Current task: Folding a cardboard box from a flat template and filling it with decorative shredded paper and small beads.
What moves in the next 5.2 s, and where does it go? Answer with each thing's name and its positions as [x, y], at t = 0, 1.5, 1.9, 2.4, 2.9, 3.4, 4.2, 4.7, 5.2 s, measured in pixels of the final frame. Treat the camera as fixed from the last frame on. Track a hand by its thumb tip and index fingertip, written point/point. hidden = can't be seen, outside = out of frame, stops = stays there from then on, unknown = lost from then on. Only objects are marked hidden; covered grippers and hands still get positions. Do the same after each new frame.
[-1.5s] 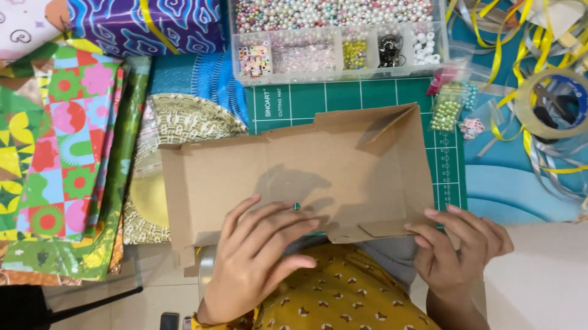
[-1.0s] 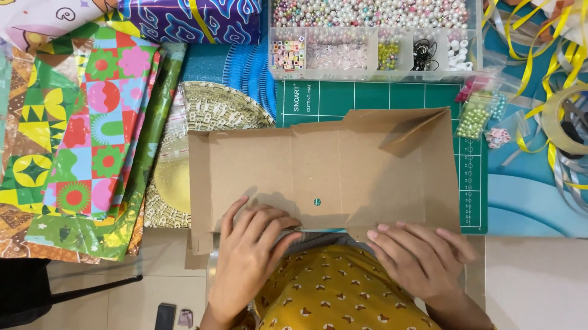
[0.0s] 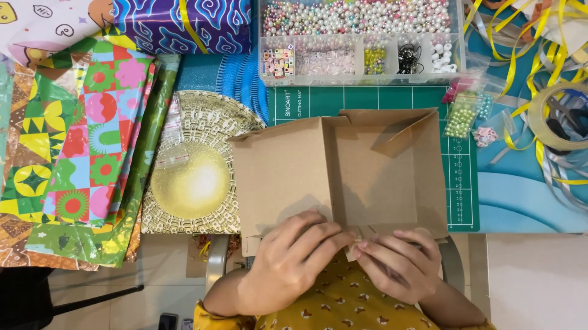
brown cardboard box: [338, 179] [347, 173] [349, 171] [350, 171] [352, 174] [349, 173] [349, 176] [353, 175] [357, 170]
left hand: [343, 239]/[348, 231] [353, 237]/[368, 213] [353, 232]/[371, 210] [337, 240]/[354, 216] [278, 248]/[259, 218] [260, 238]/[257, 233] [259, 243]/[259, 232] [258, 245]/[268, 230] [273, 263]/[274, 231]
right hand: [352, 250]/[358, 254] [365, 242]/[370, 247] [366, 235]/[369, 238] [351, 232]/[360, 229] [379, 224]/[362, 233] [285, 261]/[270, 234] [270, 266]/[270, 255] [273, 263]/[278, 262] [279, 262]/[278, 254]

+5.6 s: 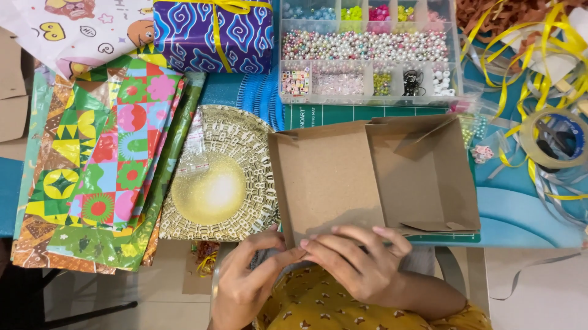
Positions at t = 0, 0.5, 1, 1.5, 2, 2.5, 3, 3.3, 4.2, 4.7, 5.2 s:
brown cardboard box: [375, 182] [370, 184] [359, 173] [362, 167] [396, 175] [420, 155] [410, 156] [385, 160] [384, 157] stops
left hand: [288, 255]/[298, 247] [319, 279]/[262, 199] [289, 231]/[216, 184] [306, 123]/[318, 86] [363, 149]/[343, 84] [345, 224]/[373, 213] [357, 215]/[390, 211] [357, 216]/[389, 209] [382, 222]/[394, 209] [385, 221]/[390, 212] [380, 218]/[386, 212]
right hand: [307, 250]/[307, 241] [325, 273]/[307, 255] [420, 159]/[434, 93] [386, 201]/[413, 151] [419, 185]/[453, 168] [474, 213]/[548, 178] [486, 213]/[529, 188] [434, 223]/[450, 217] [396, 239]/[398, 226] [391, 237]/[393, 243] [392, 234]/[385, 238]

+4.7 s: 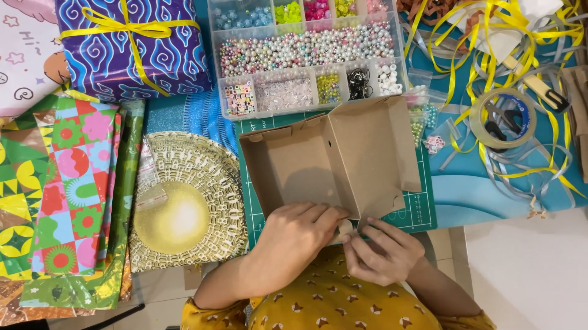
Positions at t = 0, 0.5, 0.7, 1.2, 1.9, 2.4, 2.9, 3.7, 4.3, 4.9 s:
left hand: [339, 226]/[343, 218] [335, 224]/[339, 218] [334, 223]/[338, 218] [338, 228]/[334, 223] [336, 222]/[321, 233] [334, 220]/[323, 227] [333, 219]/[323, 223] [328, 224]/[333, 217] [322, 221]/[326, 219] [278, 247]/[274, 220]
right hand: [347, 241]/[349, 246] [348, 236]/[342, 242] [340, 228]/[341, 231] [343, 234]/[344, 230] [339, 232]/[342, 234] [336, 231]/[340, 234] [337, 228]/[337, 227] [337, 229]/[338, 227] [329, 227]/[339, 213] [325, 222]/[328, 219]

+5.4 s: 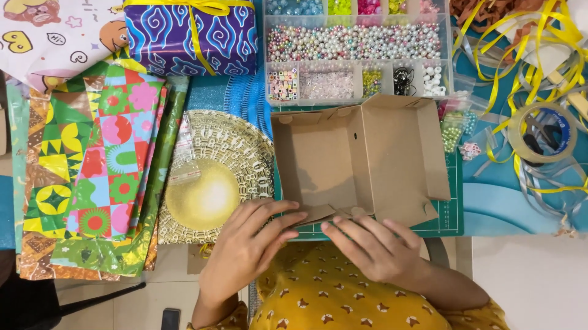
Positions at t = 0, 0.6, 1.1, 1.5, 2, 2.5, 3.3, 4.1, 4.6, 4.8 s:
brown cardboard box: [360, 165] [362, 168] [360, 169] [362, 168] [361, 167] [363, 168] [363, 166] [355, 165] [344, 166] [345, 162]
left hand: [296, 234]/[302, 213] [293, 231]/[303, 215] [275, 235]/[301, 220] [273, 234]/[300, 220] [280, 233]/[305, 217] [284, 228]/[301, 220] [302, 230]/[300, 220] [294, 223]/[298, 220] [403, 268]/[393, 230] [427, 260]/[424, 221]
right hand: [335, 228]/[325, 222] [309, 244]/[314, 246] [306, 246]/[312, 249] [306, 244]/[312, 245] [308, 241]/[314, 248] [305, 245]/[309, 242] [325, 233]/[317, 223] [365, 233]/[377, 209] [423, 217]/[422, 207] [431, 222]/[427, 215]

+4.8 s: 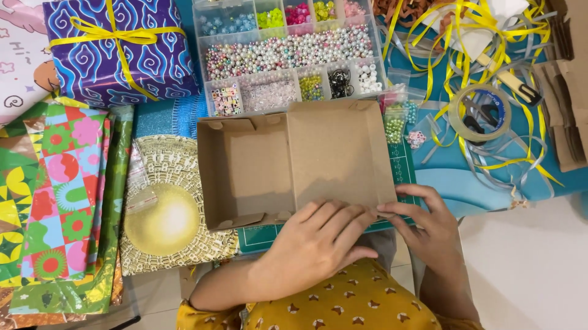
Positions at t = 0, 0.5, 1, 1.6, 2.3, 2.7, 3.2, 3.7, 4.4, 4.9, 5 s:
brown cardboard box: [296, 167] [281, 159] [274, 157] [276, 158] [276, 160] [293, 154] [315, 137] [325, 138] [317, 129] stops
left hand: [377, 251]/[370, 214] [363, 213]/[368, 204] [354, 207]/[354, 201] [356, 207]/[365, 201] [358, 212]/[342, 211] [204, 211]/[218, 184] [312, 241]/[303, 227] [297, 249]/[288, 213] [306, 216]/[288, 215] [304, 229]/[294, 209] [294, 213]/[290, 194]
right hand: [388, 212]/[384, 206] [372, 213]/[375, 211] [363, 213]/[365, 214] [365, 216]/[368, 216] [374, 209]/[362, 195] [397, 162]/[387, 153] [369, 45]/[357, 56] outside outside outside outside

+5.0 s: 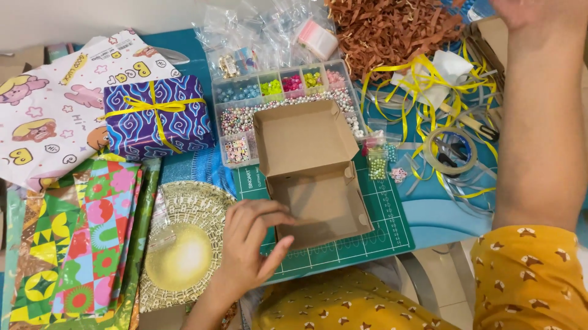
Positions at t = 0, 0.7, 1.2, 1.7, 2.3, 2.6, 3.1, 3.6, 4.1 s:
bunch of brown and tan shredded paper: [414, 45] [365, 125] [327, 187] [298, 168] [291, 182] [285, 172] [273, 189] [300, 184] [307, 183]
left hand: [293, 235]/[290, 220] [304, 164]/[312, 151] [309, 230]/[288, 130] [287, 173]/[270, 141] [282, 195]/[268, 162] [263, 178]/[257, 153] [278, 195]/[271, 153] [301, 195]/[294, 151] [295, 189]/[285, 154]
right hand: [381, 46]/[379, 21] [369, 125]/[348, 90] [338, 165]/[320, 154] [328, 171]/[320, 119] [345, 168]/[335, 145] [390, 142]/[383, 127] [329, 216]/[320, 201] [328, 215]/[313, 147] [340, 178]/[325, 157]

